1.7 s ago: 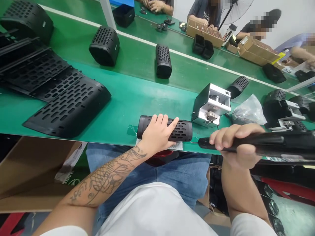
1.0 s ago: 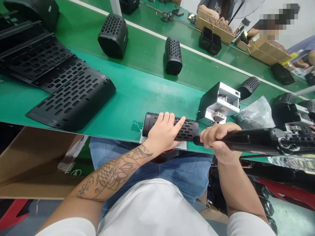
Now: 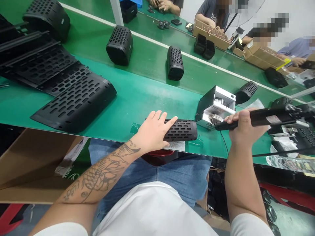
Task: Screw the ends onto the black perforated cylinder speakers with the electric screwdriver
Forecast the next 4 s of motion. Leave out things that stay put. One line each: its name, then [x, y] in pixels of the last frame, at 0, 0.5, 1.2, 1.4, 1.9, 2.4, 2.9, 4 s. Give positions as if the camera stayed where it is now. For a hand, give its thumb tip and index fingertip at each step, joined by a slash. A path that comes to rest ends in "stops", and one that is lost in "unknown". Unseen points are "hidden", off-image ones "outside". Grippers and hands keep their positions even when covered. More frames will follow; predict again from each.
black electric screwdriver: [257, 118] [224, 140] [207, 137] [205, 140] [254, 115] [214, 147] [169, 137] [296, 163]
black perforated cylinder speaker: [171, 130] [171, 132] [170, 131] [169, 131] [172, 130] [173, 131] [172, 132] [197, 74]
left hand: [169, 142]/[175, 118] [168, 142]/[174, 119] [169, 142]/[175, 119] [169, 142]/[174, 119] [171, 140]/[175, 120] [159, 144]/[160, 119] [163, 146]/[162, 121] [191, 85]/[179, 74]
right hand: [243, 109]/[243, 116] [188, 146]/[196, 140] [174, 145]/[186, 142] [173, 152]/[182, 142] [242, 102]/[243, 109] [214, 183]/[187, 144] [143, 151]/[156, 141] outside/[284, 166]

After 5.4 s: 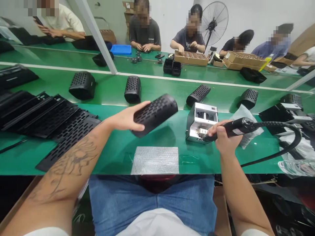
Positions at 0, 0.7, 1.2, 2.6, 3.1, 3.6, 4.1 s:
black electric screwdriver: [229, 130] [199, 164] [190, 166] [191, 179] [164, 168] [172, 173] [227, 134]
black perforated cylinder speaker: [155, 115] [160, 155] [164, 156] [162, 155] [164, 155] [165, 156] [166, 155]
left hand: [145, 127]/[151, 102] [142, 172]/[163, 147] [143, 176]/[164, 148] [148, 173]/[144, 144] [151, 174]/[147, 149] [151, 177]/[149, 149] [152, 174]/[148, 149]
right hand: [217, 125]/[217, 129] [186, 172]/[187, 161] [178, 174]/[182, 167] [180, 194]/[184, 173] [145, 176]/[158, 169] [151, 183]/[157, 177] [213, 124]/[219, 131]

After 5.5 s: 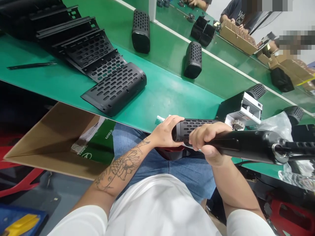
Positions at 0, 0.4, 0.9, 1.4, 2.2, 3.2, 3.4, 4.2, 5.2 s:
black electric screwdriver: [234, 144] [226, 145] [295, 124] outside [285, 149] [294, 128] [289, 128] [267, 143] [306, 132]
black perforated cylinder speaker: [195, 130] [198, 131] [195, 133] [213, 134] [207, 129] [209, 130] [210, 129] [202, 130] [209, 129]
left hand: [183, 143]/[184, 119] [182, 142]/[184, 119] [181, 161]/[177, 145] [193, 145]/[207, 129] [195, 142]/[204, 123] [196, 142]/[204, 122] [190, 142]/[201, 121] [187, 141]/[195, 120] [186, 140]/[194, 120]
right hand: [198, 151]/[205, 143] [189, 155]/[196, 144] [282, 109]/[277, 116] [312, 139]/[293, 138] [255, 149]/[254, 147] [294, 115]/[280, 122] [277, 116]/[273, 122] [233, 142]/[234, 141] [278, 118]/[271, 125]

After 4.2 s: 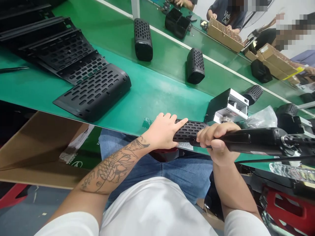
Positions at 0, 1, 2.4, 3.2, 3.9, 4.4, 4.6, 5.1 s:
black electric screwdriver: [244, 140] [284, 126] [213, 139] outside [285, 159] [283, 126] [268, 122] [307, 164]
black perforated cylinder speaker: [182, 131] [188, 129] [179, 132] [190, 121] [247, 77] [239, 85] stops
black perforated cylinder speaker: [195, 66] [195, 66] [195, 66] [195, 66] [195, 66] [215, 62] [225, 60] [180, 130]
left hand: [176, 142]/[185, 120] [176, 141]/[183, 120] [173, 145]/[175, 119] [167, 133]/[167, 110] [227, 92]/[221, 80] unknown
right hand: [211, 142]/[215, 140] [258, 114]/[254, 121] [179, 153]/[189, 142] outside/[311, 170] [307, 181]/[270, 155] [274, 122]/[265, 122] [256, 113]/[247, 118] [305, 173]/[281, 155]

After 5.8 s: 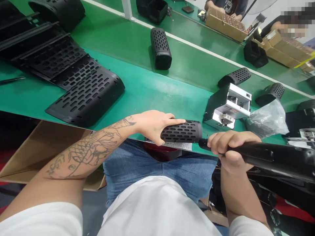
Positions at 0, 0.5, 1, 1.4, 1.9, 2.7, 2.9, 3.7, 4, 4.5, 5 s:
black electric screwdriver: [261, 154] [249, 152] [288, 118] [295, 132] [234, 153] [216, 145] [237, 147] [273, 156] [217, 155] [185, 142] [184, 153]
left hand: [162, 144]/[185, 122] [162, 145]/[185, 122] [163, 142]/[184, 122] [158, 141]/[163, 112] [160, 142]/[160, 118] [160, 143]/[161, 118] [160, 143]/[160, 119] [167, 144]/[165, 118] [170, 146]/[168, 119] [170, 145]/[169, 120] [168, 144]/[166, 120]
right hand: [225, 154]/[229, 149] [216, 157]/[223, 152] [279, 104]/[270, 115] [274, 123]/[265, 125] [198, 164]/[203, 147] [179, 159]/[190, 147] [211, 161]/[209, 140] [299, 176]/[258, 144] [192, 178]/[182, 147] [153, 161]/[168, 145] [157, 176]/[166, 150]

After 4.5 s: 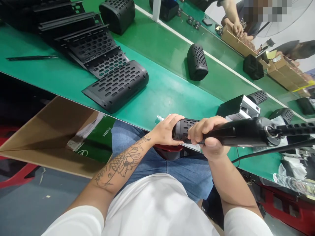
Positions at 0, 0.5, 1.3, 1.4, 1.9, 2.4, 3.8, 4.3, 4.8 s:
black electric screwdriver: [230, 132] [223, 143] [305, 143] outside [284, 151] [281, 152] [273, 144] [258, 144] [287, 138]
black perforated cylinder speaker: [195, 130] [193, 131] [193, 132] [190, 128] [188, 128] [188, 128] [193, 130] [194, 131] [192, 129]
left hand: [181, 142]/[185, 119] [179, 141]/[182, 118] [193, 146]/[210, 132] [195, 142]/[208, 126] [196, 140]/[206, 123] [197, 141]/[206, 123] [187, 140]/[197, 119] stops
right hand: [205, 144]/[205, 136] [202, 158]/[200, 141] [303, 131]/[282, 134] outside/[290, 144] [263, 151]/[254, 146] [249, 150]/[248, 149] [252, 147]/[238, 140] [225, 147]/[228, 143] [276, 134]/[260, 132]

